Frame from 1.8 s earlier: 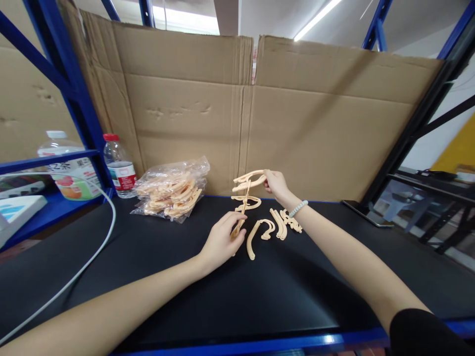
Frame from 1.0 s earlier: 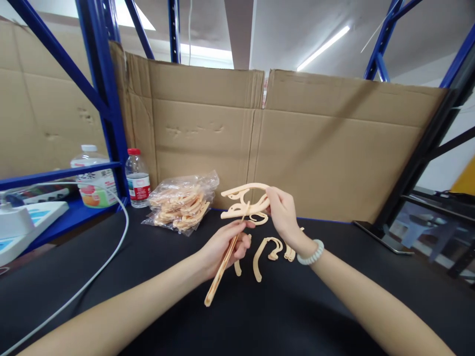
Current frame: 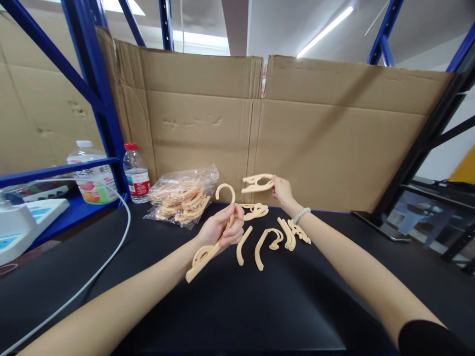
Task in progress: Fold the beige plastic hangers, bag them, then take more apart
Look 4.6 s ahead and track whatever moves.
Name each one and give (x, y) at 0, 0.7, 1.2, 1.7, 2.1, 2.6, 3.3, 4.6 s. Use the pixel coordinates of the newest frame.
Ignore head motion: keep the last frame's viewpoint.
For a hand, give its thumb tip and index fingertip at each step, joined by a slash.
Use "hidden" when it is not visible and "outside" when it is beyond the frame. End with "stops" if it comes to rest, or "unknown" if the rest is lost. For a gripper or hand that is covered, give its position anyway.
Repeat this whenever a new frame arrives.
beige folding plastic hanger: (217, 242) (248, 244) (266, 235) (280, 251) (304, 208) (276, 261) (268, 248) (260, 284)
beige folding plastic hanger: (258, 183) (259, 207) stops
curved beige hanger arm: (259, 249) (259, 249) (259, 249) (259, 249) (256, 232) (260, 223) stops
curved beige hanger arm: (240, 246) (240, 246) (240, 246) (251, 239) (251, 231) (257, 223) stops
left hand: (239, 204)/(241, 220) (254, 222)/(275, 232) (258, 225)/(266, 223) (263, 240)/(268, 251) (263, 259)/(262, 254) (279, 265)/(278, 245) (258, 237)/(257, 246) (280, 263)/(271, 282)
right hand: (269, 174)/(266, 181) (282, 248)/(280, 259) (298, 248)/(295, 266) (294, 259)/(294, 269) (308, 217)/(317, 232) (291, 267)/(299, 276) (295, 228)/(301, 233) (281, 257)/(281, 264)

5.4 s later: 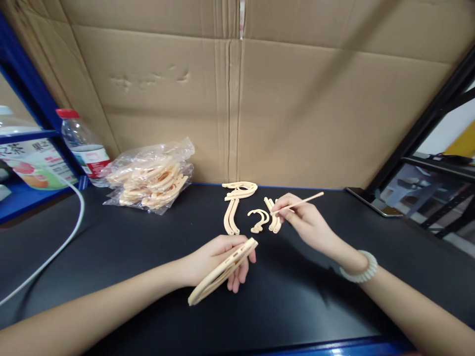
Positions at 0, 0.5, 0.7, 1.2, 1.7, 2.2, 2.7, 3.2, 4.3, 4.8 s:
beige folding plastic hanger: (223, 271) (220, 260) (219, 258) (220, 260) (220, 257) (226, 258) (233, 249) (238, 246) (234, 245) (232, 245)
beige hanger end piece: (298, 203) (289, 203) (289, 206) (290, 208) (291, 204) stops
left hand: (256, 250)/(252, 265) (245, 228)/(249, 244) (244, 227)/(249, 243) (244, 228)/(249, 244) (245, 227)/(250, 242) (245, 225)/(250, 228) (234, 218)/(239, 228) (244, 230)/(241, 248) (239, 224)/(235, 242) (239, 224)/(235, 242)
right hand: (280, 209)/(275, 215) (291, 202)/(289, 197) (297, 208)/(293, 205) (289, 223)/(281, 201) (292, 218)/(285, 209) (245, 278)/(230, 274) (238, 284)/(234, 285) (246, 274)/(243, 278) (254, 254)/(260, 261) (253, 256)/(261, 265)

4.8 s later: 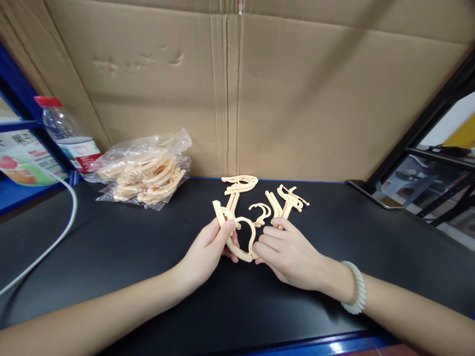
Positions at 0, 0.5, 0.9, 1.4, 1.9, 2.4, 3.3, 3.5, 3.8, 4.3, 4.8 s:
beige folding plastic hanger: (234, 240) (231, 235) (230, 233) (230, 232) (233, 241) (238, 252) (238, 241) (236, 230) (236, 238) (238, 257) (241, 263)
beige hanger end piece: hidden hidden hidden hidden hidden hidden (253, 232) (275, 226) (271, 241) (276, 259) (278, 268)
left hand: (241, 219)/(237, 237) (233, 211)/(230, 232) (232, 211)/(230, 232) (233, 212)/(230, 232) (241, 216)/(236, 236) (247, 230)/(251, 230) (240, 226)/(246, 215) (235, 223)/(244, 208) (237, 229)/(248, 217) (249, 242)/(244, 244) (243, 244)/(243, 255)
right hand: (256, 251)/(264, 260) (280, 213)/(278, 212) (285, 214)/(283, 220) (289, 217)/(280, 224) (273, 232)/(257, 229) (257, 263)/(254, 261) (267, 237)/(254, 214) (273, 215)/(275, 213) (263, 230)/(258, 230) (258, 247)/(261, 263) (262, 250)/(277, 269)

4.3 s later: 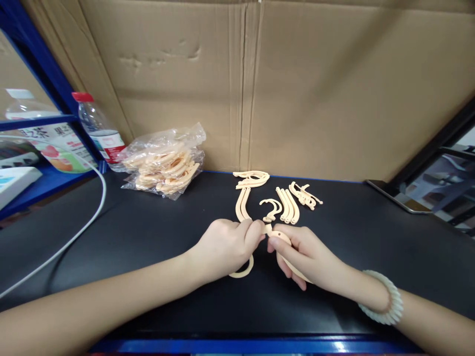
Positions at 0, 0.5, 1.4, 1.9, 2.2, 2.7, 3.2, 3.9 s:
beige folding plastic hanger: (249, 247) (252, 253) (227, 250) (244, 249) (246, 241) (246, 226) (261, 237) (247, 237)
beige hanger end piece: (286, 252) (289, 261) (302, 190) stops
beige plastic hanger hook: hidden hidden (254, 264) (284, 263) (285, 249) (277, 232) (283, 227) (281, 232)
left hand: (260, 233)/(254, 236) (255, 234)/(253, 245) (248, 208)/(245, 220) (232, 200)/(237, 211) (227, 195)/(233, 205) (230, 194)/(231, 205) (251, 227)/(257, 224) (257, 243)/(256, 253)
right hand: (269, 239)/(271, 255) (273, 242)/(287, 261) (313, 193)/(296, 195) (317, 196)/(296, 195) (319, 191)/(299, 185) (267, 253)/(263, 231) (268, 243)/(272, 243) (266, 250)/(275, 252)

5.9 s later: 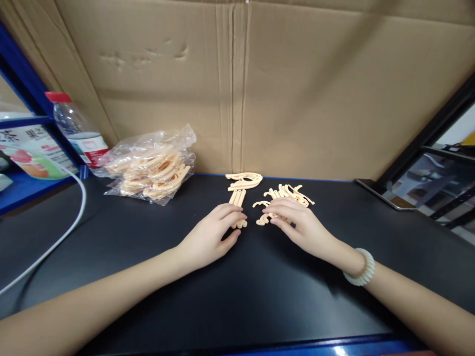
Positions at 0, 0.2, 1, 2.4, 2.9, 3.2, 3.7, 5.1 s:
curved beige hanger arm: (292, 208) (292, 208) (292, 208) (292, 208) (292, 208) (292, 208) (292, 208) (279, 196)
beige plastic hanger hook: (270, 209) (267, 210) (259, 204) stops
pile of beige hanger end pieces: (298, 196) (298, 196) (298, 196) (294, 194) (294, 189) (295, 184) (296, 182) (300, 186)
left hand: (237, 229)/(248, 221) (240, 235)/(254, 220) (248, 248)/(258, 220) stops
right hand: (273, 219)/(263, 215) (268, 220)/(260, 219) (279, 209)/(269, 201) (294, 203)/(285, 190) (294, 199)/(287, 186) (293, 192)/(287, 182) (290, 191)/(285, 178) (245, 185)/(246, 185)

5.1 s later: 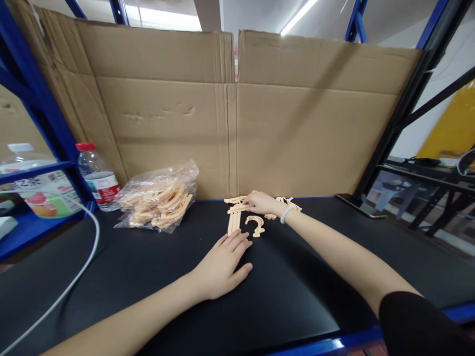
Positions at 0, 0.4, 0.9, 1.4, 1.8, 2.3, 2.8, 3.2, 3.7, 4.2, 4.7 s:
beige folding plastic hanger: (239, 201) (243, 195) (261, 190) (254, 241) (253, 253) (249, 240) (261, 248) (250, 279) (246, 283) (246, 287) (240, 279)
beige hanger end piece: hidden hidden hidden hidden hidden hidden (281, 223) (283, 245) (279, 242) (285, 255) (291, 228)
left hand: (250, 266)/(254, 246) (250, 268)/(253, 246) (255, 270)/(262, 242) (247, 242)/(245, 239) (249, 245)/(244, 263) (242, 239)/(238, 258) (261, 265)/(257, 269) (264, 256)/(259, 258) (263, 259)/(259, 282) (268, 261)/(260, 286) (268, 261)/(267, 278)
right hand: (244, 208)/(245, 208) (242, 202)/(245, 201) (268, 198)/(264, 200) (268, 237)/(259, 243) (264, 248)/(266, 249) (276, 220)/(278, 225) (268, 238)/(269, 234) (260, 255)/(258, 254) (263, 256)/(262, 265) (268, 261)/(267, 274) (273, 237)/(272, 244)

